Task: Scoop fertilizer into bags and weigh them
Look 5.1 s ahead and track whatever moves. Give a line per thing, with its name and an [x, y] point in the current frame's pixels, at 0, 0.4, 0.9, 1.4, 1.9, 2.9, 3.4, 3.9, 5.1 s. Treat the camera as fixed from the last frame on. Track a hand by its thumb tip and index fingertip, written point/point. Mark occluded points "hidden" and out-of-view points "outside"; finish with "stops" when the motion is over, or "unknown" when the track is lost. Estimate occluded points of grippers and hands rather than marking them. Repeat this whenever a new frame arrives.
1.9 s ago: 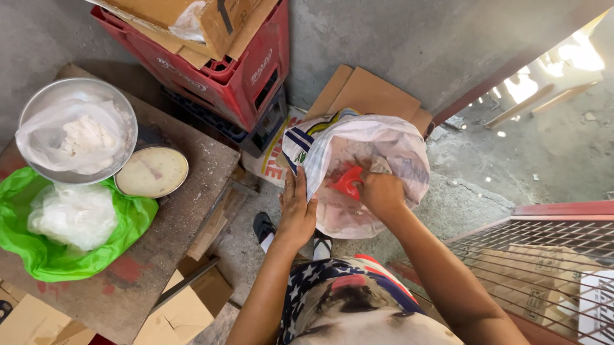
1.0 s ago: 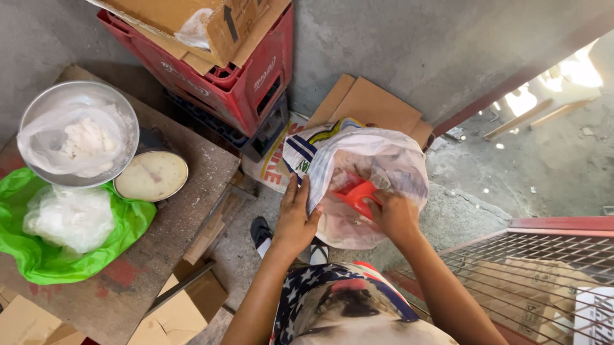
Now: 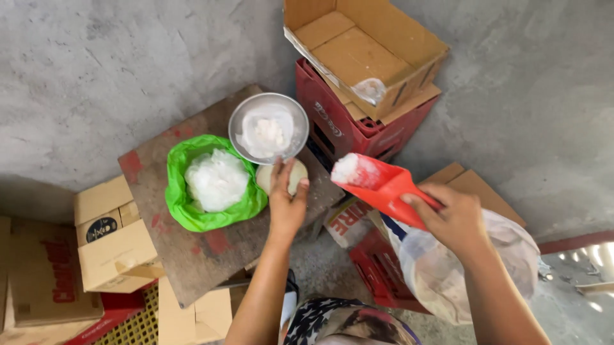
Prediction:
red plastic scoop: [382, 188] [285, 128] [284, 117] [398, 174] [508, 272] [436, 251] [449, 249] [445, 267] [434, 249]
left hand: [307, 180]/[295, 159] [268, 146]/[259, 130] [261, 146]/[252, 125] [352, 193]/[333, 155] [425, 234]/[410, 201] [423, 245]/[417, 216] stops
right hand: [408, 200]/[417, 190] [290, 130]/[299, 121] [292, 127]/[302, 120] [416, 182]/[423, 183] [531, 287]/[542, 287] [438, 259]/[447, 263] [455, 254]/[464, 258] [450, 270]/[460, 273] [436, 257]/[445, 260]

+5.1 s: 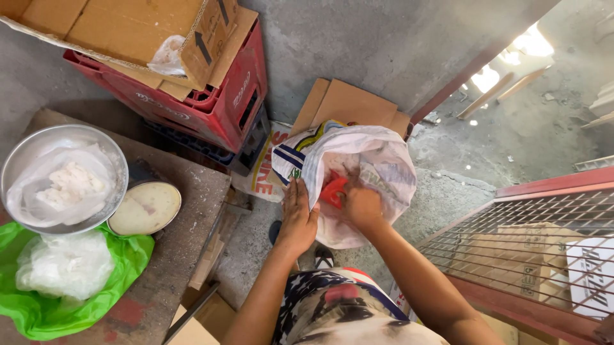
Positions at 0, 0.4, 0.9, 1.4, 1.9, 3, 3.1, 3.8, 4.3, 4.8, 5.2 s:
red plastic scoop: [334, 190] [344, 197] [376, 220] [146, 218] [14, 190] [298, 195] [341, 193] [336, 187] [341, 182] [332, 178] [333, 179]
clear plastic bag of white fertilizer: [63, 184] [63, 184] [63, 184] [63, 184] [45, 182] [53, 166] stops
left hand: [317, 204]/[298, 180] [313, 214]/[296, 184] [285, 234]/[265, 207] [89, 270]/[44, 257] [35, 217]/outside [257, 221]/[224, 192] [277, 216]/[248, 188] [301, 197]/[281, 180] stops
right hand: [339, 196]/[348, 194] [356, 200]/[364, 193] [411, 228]/[414, 213] [163, 211]/[178, 192] [30, 198]/[44, 183] [325, 200]/[333, 186] [371, 201]/[380, 191] [346, 186]/[351, 180] [345, 180]/[355, 177] [338, 177]/[347, 173] [340, 182]/[352, 178]

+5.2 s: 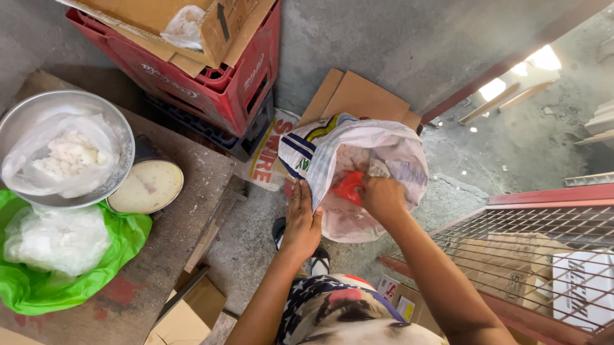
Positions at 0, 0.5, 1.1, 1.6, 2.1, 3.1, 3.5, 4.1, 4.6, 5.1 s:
red plastic scoop: [349, 187] [347, 185] [351, 189] [345, 187] [381, 212] [7, 171] [37, 160] [295, 180] [384, 193] [350, 202]
clear plastic bag of white fertilizer: [65, 155] [65, 155] [65, 155] [65, 155] [65, 155] [36, 156] [48, 149] stops
left hand: [320, 207]/[300, 181] [321, 208]/[300, 182] [321, 208]/[301, 182] [323, 210]/[302, 185] [306, 230]/[288, 204] [30, 201]/outside [11, 213]/outside [248, 208]/[228, 173] [329, 207]/[315, 178] [250, 223]/[228, 196]
right hand: [356, 190]/[368, 187] [353, 190]/[364, 188] [359, 192]/[369, 189] [354, 191]/[362, 189] [408, 227]/[415, 217] [20, 177]/[27, 158] [53, 165]/[72, 148] [317, 197]/[324, 196] [407, 208]/[412, 206] [359, 177]/[362, 157]

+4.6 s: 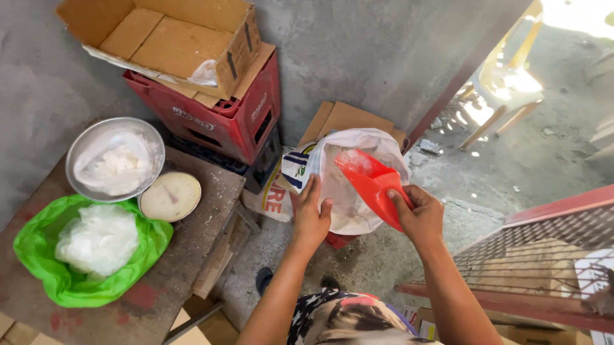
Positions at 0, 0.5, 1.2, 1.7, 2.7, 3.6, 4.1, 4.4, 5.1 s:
red plastic scoop: [374, 186] [346, 195] [333, 183] hidden hidden hidden hidden hidden hidden
clear plastic bag of white fertilizer: [115, 163] [115, 163] [130, 175] [75, 149] [114, 166] [136, 172] [144, 174] [123, 169] [132, 180]
left hand: [330, 200]/[316, 177] [265, 211]/[247, 189] [100, 199]/[93, 184] [7, 159]/[2, 157] [122, 163]/[121, 167] [122, 170]/[121, 171] [109, 163]/[109, 168] [98, 159]/[94, 159] [105, 160]/[104, 157]
right hand: [393, 193]/[398, 193] [351, 172]/[352, 156] [131, 160]/[118, 153] [56, 65]/[39, 68] [53, 155]/[36, 144] [89, 151]/[104, 157] [136, 152]/[130, 143] [127, 139]/[134, 143] [114, 142]/[114, 150]

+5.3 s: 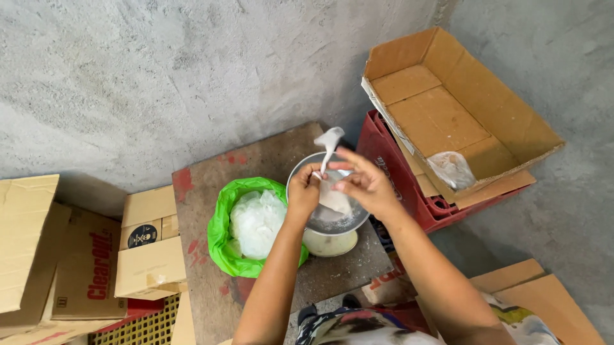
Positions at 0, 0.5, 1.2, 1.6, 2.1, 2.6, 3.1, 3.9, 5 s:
clear plastic bag of white fertilizer: [332, 194] [331, 191] [327, 189] [339, 191] [337, 189] [269, 246] outside outside outside
left hand: [319, 173]/[328, 166] [325, 177]/[327, 178] [324, 179]/[325, 182] [329, 186]/[326, 182] [322, 191]/[319, 185] [255, 267]/[248, 266] outside outside outside
right hand: [338, 185]/[337, 161] [329, 186]/[332, 180] [334, 183]/[330, 179] [344, 179]/[344, 172] [353, 185]/[350, 176] [284, 226]/[276, 220] outside outside [7, 259]/[9, 251]

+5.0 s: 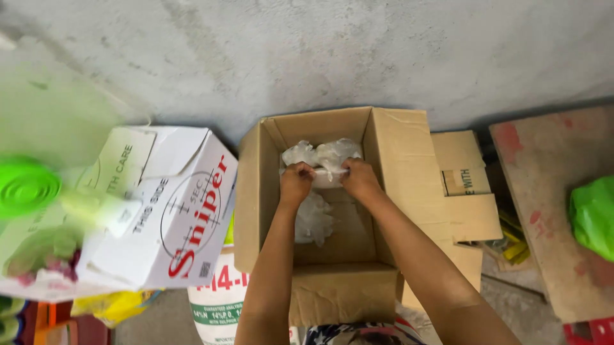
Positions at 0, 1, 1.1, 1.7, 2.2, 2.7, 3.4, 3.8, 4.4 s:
left hand: [314, 173]/[312, 171] [376, 204]/[383, 188] [417, 231]/[429, 215] outside outside outside outside outside outside
right hand: [344, 174]/[344, 166] [385, 217]/[397, 201] [426, 249]/[442, 235] outside outside outside outside outside outside

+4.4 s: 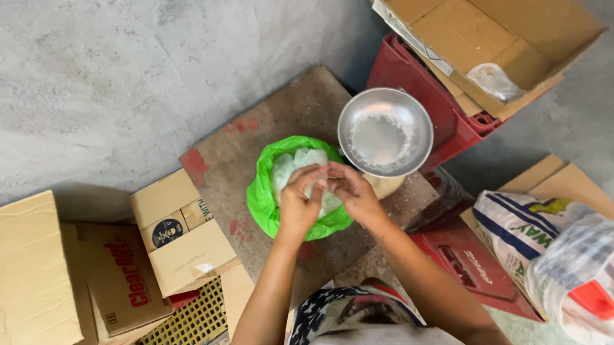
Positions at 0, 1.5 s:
empty clear plastic bag: [324, 188] [364, 207]
left hand: [318, 180]/[321, 168] [351, 189]/[346, 196]
right hand: [332, 188]/[332, 167] [394, 205]/[387, 198]

